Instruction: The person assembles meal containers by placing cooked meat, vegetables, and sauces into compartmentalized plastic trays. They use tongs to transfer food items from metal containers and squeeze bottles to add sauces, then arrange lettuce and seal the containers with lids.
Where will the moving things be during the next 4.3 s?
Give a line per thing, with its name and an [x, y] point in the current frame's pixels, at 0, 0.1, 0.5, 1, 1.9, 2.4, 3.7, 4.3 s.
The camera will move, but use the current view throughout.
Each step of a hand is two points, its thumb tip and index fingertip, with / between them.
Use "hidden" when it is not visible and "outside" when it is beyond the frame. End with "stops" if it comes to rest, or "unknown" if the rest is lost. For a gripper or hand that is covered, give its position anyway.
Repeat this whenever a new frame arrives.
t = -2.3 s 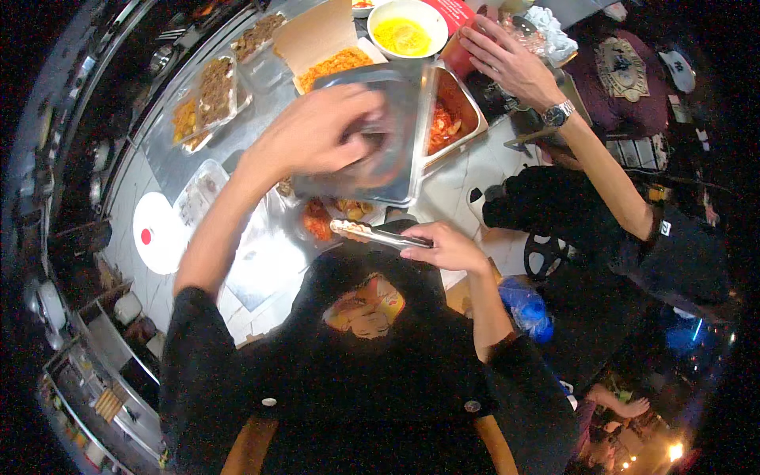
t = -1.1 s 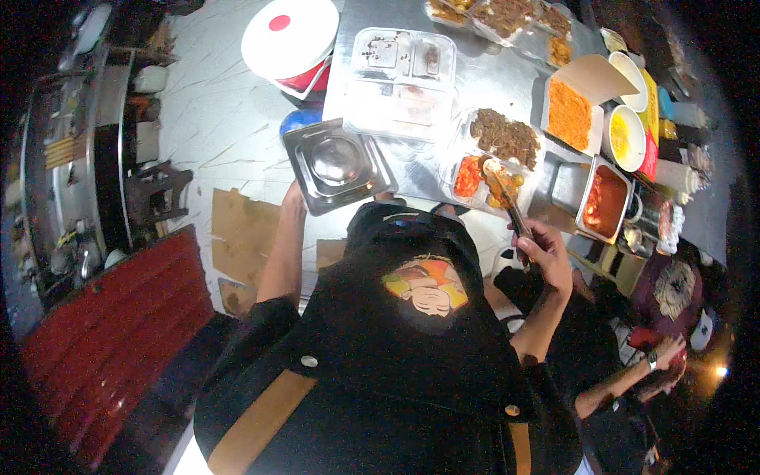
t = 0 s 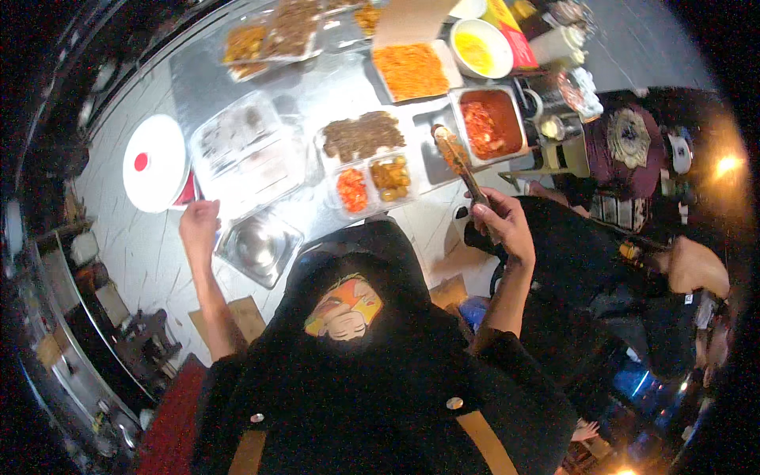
metal tongs: [463, 172] [496, 160] [497, 131] [499, 130] [470, 132] [508, 137] [299, 174] [256, 183]
clear plastic tray lid: [247, 152] [247, 152] [204, 130] [267, 83] [328, 66] [351, 69] [179, 202] [166, 222]
left hand: [215, 203]/[211, 207] [207, 199]/[206, 200] [163, 190]/[170, 184] [202, 150]/[207, 145] [258, 109]/[264, 102] [282, 107]/[293, 100] [171, 248]/[172, 238] [160, 259]/[161, 252]
right hand: [476, 208]/[471, 194] [503, 200]/[498, 189] [515, 155]/[523, 149] [517, 152]/[526, 148] [482, 148]/[493, 144] [527, 160]/[526, 153] [328, 190]/[338, 170] [280, 190]/[295, 178]

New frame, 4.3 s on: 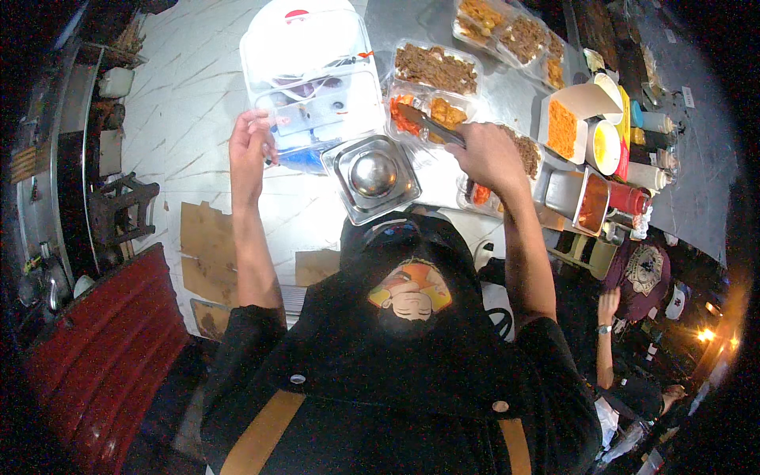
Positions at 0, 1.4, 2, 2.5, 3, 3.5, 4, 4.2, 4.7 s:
metal tongs: [431, 125] [578, 201] [581, 205] [591, 219] [614, 239] [454, 139] [432, 126] stops
clear plastic tray lid: [315, 89] [324, 45] [381, 29] [399, 35] [400, 30] [351, 30] [351, 36] [353, 36] [364, 39]
left hand: [263, 122]/[267, 115] [279, 102]/[275, 89] [337, 77]/[333, 62] [361, 73]/[352, 59] [337, 59]/[340, 50] [296, 70]/[299, 60] [298, 73]/[301, 66] [298, 71]/[302, 64] [308, 74]/[310, 67]
right hand: [456, 147]/[469, 146] [578, 231]/[580, 226] [589, 225]/[592, 224] [596, 241]/[592, 240] [611, 255]/[606, 252] [475, 166]/[479, 164] [455, 153]/[469, 152] [452, 155]/[467, 154] [444, 148]/[455, 146]

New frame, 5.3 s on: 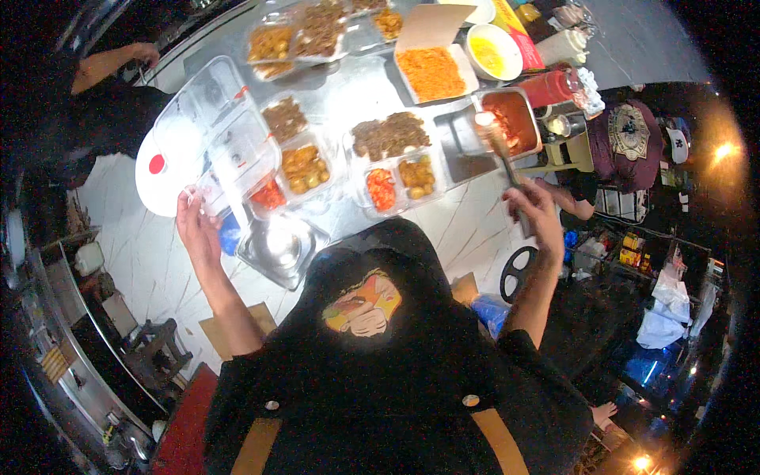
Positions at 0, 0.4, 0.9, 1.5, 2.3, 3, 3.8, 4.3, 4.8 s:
metal tongs: [506, 166] [516, 141] [521, 149] stops
clear plastic tray lid: [217, 134] [234, 119] [265, 167] [245, 210] [216, 327] [243, 362] [226, 354] [209, 376] [218, 380]
left hand: [192, 197]/[192, 186] [207, 187]/[207, 176] [253, 242]/[247, 232] [237, 255]/[222, 240] [226, 369]/[208, 357] [255, 401]/[238, 395] [244, 391]/[227, 384] [229, 400]/[207, 388] [239, 410]/[213, 400]
right hand: [504, 195]/[501, 181] [523, 147]/[533, 123] [322, 140]/[320, 106] [280, 165]/[276, 142] [358, 308]/[348, 291] [253, 247]/[234, 271] [230, 272]/[222, 276] [235, 331]/[206, 305] [267, 327]/[242, 337]

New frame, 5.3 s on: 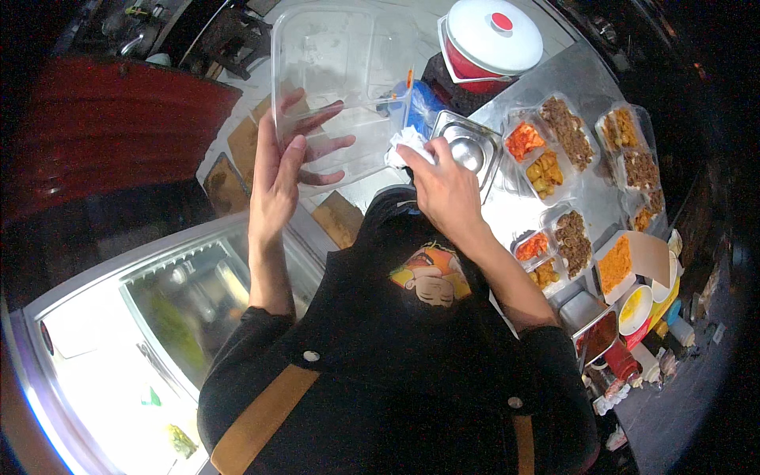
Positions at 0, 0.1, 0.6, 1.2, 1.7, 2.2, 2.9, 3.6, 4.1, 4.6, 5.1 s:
clear plastic tray lid: [342, 93] [341, 94] [361, 115] [365, 117] [376, 105] [368, 103] [368, 90] [352, 80] [338, 70] [328, 70] [447, 54]
left hand: [297, 132]/[293, 92] [299, 131]/[295, 91] [309, 149]/[315, 103] [312, 144]/[327, 99] [328, 131]/[340, 90] [312, 134]/[322, 87] [317, 123]/[326, 79] [296, 110]/[306, 65] [286, 100]/[291, 50] [293, 94]/[296, 44] [390, 79]/[393, 32]
right hand: [419, 169]/[403, 145] [422, 162]/[406, 138] [442, 139]/[419, 116] [448, 103]/[432, 85] [426, 139]/[409, 122] [439, 81]/[445, 63] [453, 98]/[455, 69] [441, 121]/[429, 98] [402, 159]/[387, 135] [402, 179]/[396, 156] [401, 220]/[404, 220]

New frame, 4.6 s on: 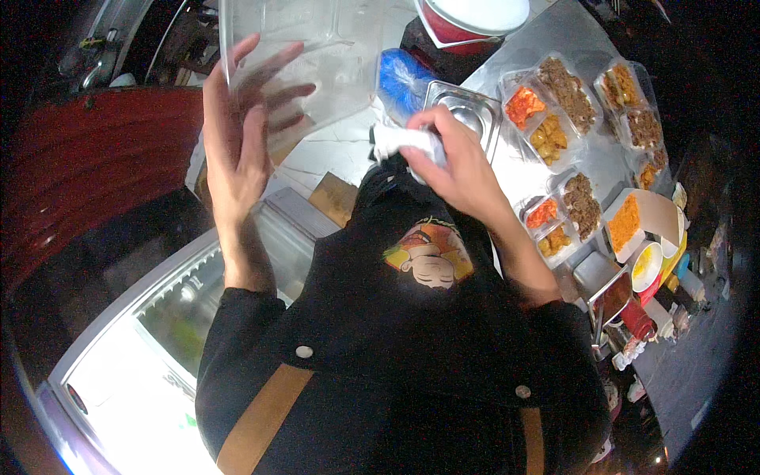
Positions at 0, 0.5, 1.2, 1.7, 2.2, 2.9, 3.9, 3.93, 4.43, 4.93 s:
clear plastic tray lid: [303, 62] [432, 26] [548, 113] [541, 112] [539, 102] [536, 116] [587, 172] [587, 176] [574, 177] [573, 164]
left hand: [266, 97]/[259, 37] [380, 63]/[374, 5] [513, 94]/[525, 64] [520, 87]/[518, 69] [517, 68]/[513, 68] [513, 84]/[509, 69] [600, 138]/[597, 118] [599, 138]/[595, 118] [592, 148]/[588, 117] [572, 134]/[577, 112]
right hand: [404, 166]/[394, 142] [404, 202]/[408, 201] [560, 164]/[569, 163] [569, 144]/[574, 149] [569, 138]/[566, 142] [565, 154]/[575, 154] [603, 291]/[619, 289] [607, 303]/[622, 303] [654, 371]/[656, 369] [656, 351]/[660, 349]

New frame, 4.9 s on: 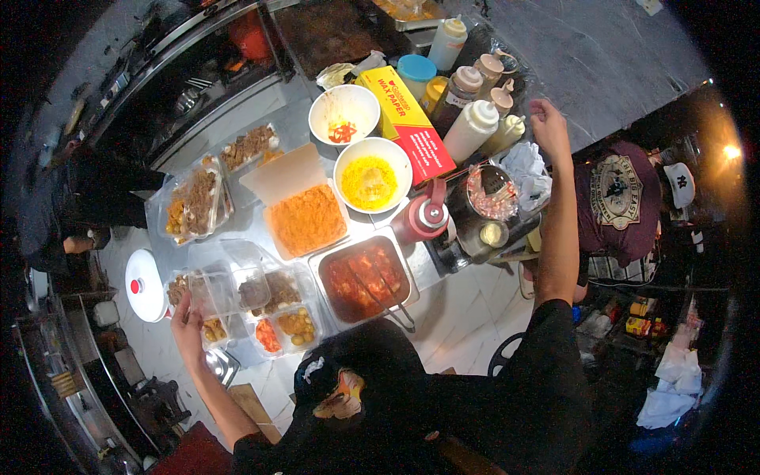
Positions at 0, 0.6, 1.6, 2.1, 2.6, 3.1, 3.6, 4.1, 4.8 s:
clear plastic tray lid: [234, 291] [252, 286] [263, 297] [263, 297] [264, 283] [253, 253] [237, 245] stops
large white sauce squeeze bottle: [470, 131] [470, 131] [465, 131] [495, 112] [420, 230] [296, 398] [293, 352] [295, 330] [311, 321]
left hand: [194, 311]/[186, 293] [209, 285]/[203, 269] [221, 306]/[207, 280] [196, 360]/[184, 334] [249, 288]/[247, 285] [260, 283]/[256, 275] [248, 275]/[245, 262] stops
right hand: [533, 113]/[532, 103] [430, 73]/[426, 60] [477, 125]/[488, 125] [516, 96]/[521, 77] unknown

